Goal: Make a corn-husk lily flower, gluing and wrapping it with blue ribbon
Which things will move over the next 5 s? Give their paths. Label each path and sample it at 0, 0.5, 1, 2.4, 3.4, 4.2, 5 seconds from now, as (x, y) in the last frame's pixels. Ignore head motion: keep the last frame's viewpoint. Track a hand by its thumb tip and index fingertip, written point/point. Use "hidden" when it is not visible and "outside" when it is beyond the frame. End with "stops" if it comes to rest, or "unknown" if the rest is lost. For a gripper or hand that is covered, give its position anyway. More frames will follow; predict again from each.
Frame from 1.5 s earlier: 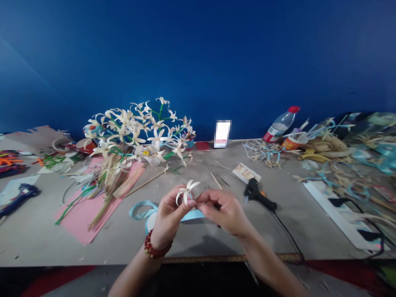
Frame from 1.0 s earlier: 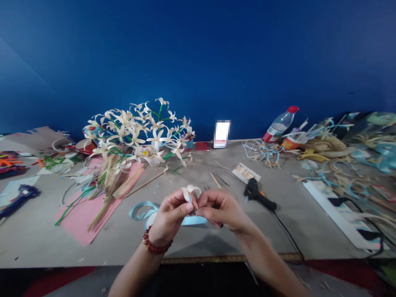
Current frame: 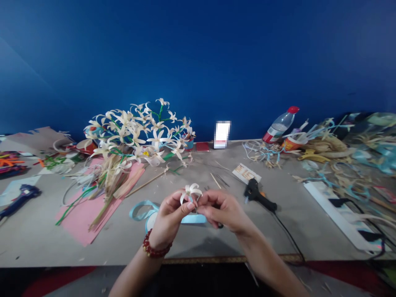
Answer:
white corn-husk lily flower: (191, 193) (193, 190) (193, 191) (191, 191) (197, 191) (196, 189) (206, 185)
black hot glue gun: (257, 194) (257, 194) (257, 194) (257, 194) (259, 192) (268, 183) (251, 215)
light blue ribbon: (193, 219) (195, 216) (194, 220) (196, 215) (204, 208) stops
left hand: (194, 203)/(193, 205) (195, 204)/(193, 201) (195, 202)/(195, 204) (194, 198)/(194, 201) (199, 199)/(198, 203) (198, 195)/(198, 199) (208, 194)/(205, 198)
right hand: (197, 208)/(199, 212) (196, 204)/(202, 210) (197, 206)/(201, 210) (199, 202)/(202, 207) (261, 201)/(259, 194) (273, 191)/(269, 187) (239, 219)/(239, 220)

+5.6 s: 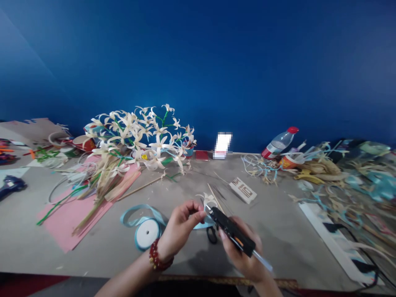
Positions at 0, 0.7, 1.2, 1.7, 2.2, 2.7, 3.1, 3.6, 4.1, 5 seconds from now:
white corn-husk lily flower: (206, 200) (206, 199) (207, 199) (209, 198) (210, 199) (212, 200) (213, 204) stops
black hot glue gun: (232, 230) (236, 229) (237, 229) (230, 228) (230, 227) (231, 230) (236, 234) (241, 237) (245, 238) (242, 229)
light blue ribbon: (202, 224) (201, 225) (202, 225) (203, 219) (204, 216) (205, 222) (206, 225) (204, 233) (205, 232) (206, 229)
left hand: (208, 211)/(204, 215) (208, 210)/(204, 214) (209, 210)/(205, 213) (203, 207)/(202, 210) (202, 208)/(202, 212) (204, 210)/(204, 213) (208, 212)/(205, 215) (213, 217)/(208, 220) stops
right hand: (222, 230)/(224, 231) (225, 229)/(227, 231) (225, 230)/(226, 232) (223, 228)/(224, 228) (222, 227)/(223, 227) (223, 229)/(224, 230) (226, 230)/(226, 233) (230, 233)/(229, 235) (231, 234)/(231, 236) (227, 232)/(221, 238)

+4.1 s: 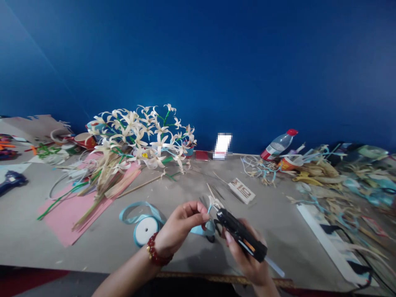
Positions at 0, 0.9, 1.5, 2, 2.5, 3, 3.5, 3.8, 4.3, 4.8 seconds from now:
white corn-husk lily flower: (213, 204) (212, 202) (206, 200) (208, 200) (211, 204) (208, 200) (200, 201) (196, 203) (199, 201) (208, 200)
black hot glue gun: (241, 234) (238, 226) (248, 231) (234, 234) (237, 230) (251, 245) (239, 227) (232, 214) (236, 218) (265, 224)
light blue ribbon: (203, 229) (204, 226) (203, 226) (202, 226) (205, 227) (204, 224) (203, 232) (198, 238) (202, 235) (133, 210)
left hand: (211, 214)/(208, 217) (211, 212)/(206, 215) (205, 211)/(202, 213) (208, 214)/(203, 215) (209, 216)/(204, 217) (208, 213)/(203, 214) (201, 216)/(197, 221) (198, 220)/(192, 224) (200, 217)/(196, 220) (192, 199)/(196, 203)
right hand: (228, 232)/(228, 233) (225, 230)/(219, 235) (233, 237)/(227, 244) (219, 233)/(217, 238) (221, 230)/(217, 238) (228, 235)/(226, 244) (225, 230)/(218, 237) (223, 224)/(217, 229) (222, 223)/(220, 230) (249, 223)/(247, 219)

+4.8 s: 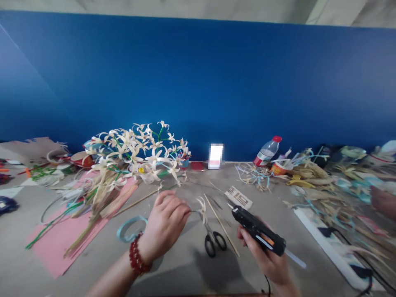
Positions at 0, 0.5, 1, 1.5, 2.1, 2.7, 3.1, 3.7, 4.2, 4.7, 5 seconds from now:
white corn-husk lily flower: (202, 210) (203, 257) (207, 274) (207, 274) (209, 272) (209, 272) (209, 271) (210, 270) (208, 264) (188, 212) (184, 210)
black hot glue gun: (258, 230) (238, 222) (227, 228) (224, 237) (221, 235) (225, 239) (225, 237) (223, 234) (242, 199) (271, 218) (252, 216)
light blue ribbon: (128, 226) (191, 220) (123, 226) (123, 227) (123, 225) (122, 225) (122, 226) (122, 227) (124, 226) (187, 237) (188, 237)
left hand: (186, 211)/(191, 214) (189, 244)/(194, 247) (196, 256)/(196, 257) (198, 256)/(190, 265) (199, 257)/(192, 259) (201, 259)/(191, 260) (200, 256)/(192, 259) (198, 258)/(195, 257) (189, 254)/(197, 265) (185, 222)/(184, 227) (185, 221)/(185, 225)
right hand: (243, 231)/(241, 227) (232, 231)/(227, 224) (230, 236)/(218, 233) (224, 236)/(219, 242) (228, 244)/(219, 241) (228, 247)/(221, 243) (227, 244)/(221, 241) (228, 246)/(221, 240) (232, 210)/(229, 204) (270, 223)/(269, 217) (263, 226)/(256, 214)

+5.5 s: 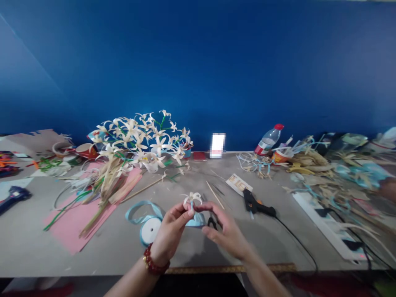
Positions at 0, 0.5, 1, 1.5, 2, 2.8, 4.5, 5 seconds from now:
white corn-husk lily flower: (192, 200) (172, 221) (170, 222) (171, 220) (181, 225) (186, 218) (170, 229) (170, 235)
light blue ribbon: (196, 221) (189, 237) (178, 251) (174, 263) (190, 241) (187, 252) (175, 264) (181, 268)
left hand: (194, 209)/(192, 212) (180, 225)/(179, 224) (175, 228)/(176, 236) (176, 226)/(174, 234) (186, 225)/(184, 229) (187, 227)/(187, 225) (184, 237)/(174, 239) (184, 242)/(181, 243)
right hand: (204, 223)/(201, 207) (189, 242)/(189, 239) (179, 273)/(176, 273) outside (189, 242)/(191, 226) (196, 232)/(197, 234) (192, 241)/(186, 241) (193, 244)/(191, 248)

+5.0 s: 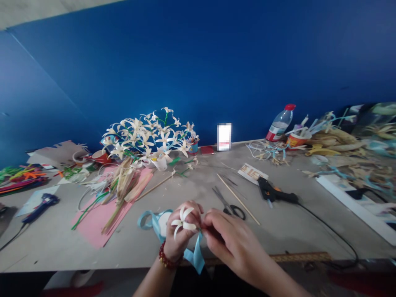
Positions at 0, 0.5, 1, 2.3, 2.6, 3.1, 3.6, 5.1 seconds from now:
white corn-husk lily flower: (183, 223) (187, 215) (186, 213) (186, 216) (189, 215) (183, 209) (186, 209) (188, 209)
black hot glue gun: (273, 193) (273, 193) (273, 193) (273, 193) (273, 193) (273, 193) (271, 192) (245, 236)
light blue ribbon: (197, 254) (201, 247) (205, 243) (210, 237) (211, 236) (196, 230) (200, 220) (197, 232)
left hand: (197, 228)/(195, 231) (198, 220)/(199, 221) (197, 215)/(198, 216) (200, 214)/(200, 217) (200, 214)/(201, 215) (196, 207)/(196, 208) (199, 209)/(197, 208) (199, 208)/(200, 209)
right hand: (207, 230)/(205, 234) (210, 224)/(205, 228) (209, 216)/(206, 222) (206, 216)/(210, 225) (207, 217)/(213, 224) (214, 255)/(216, 253) (285, 202)/(272, 189) (242, 247)/(235, 234)

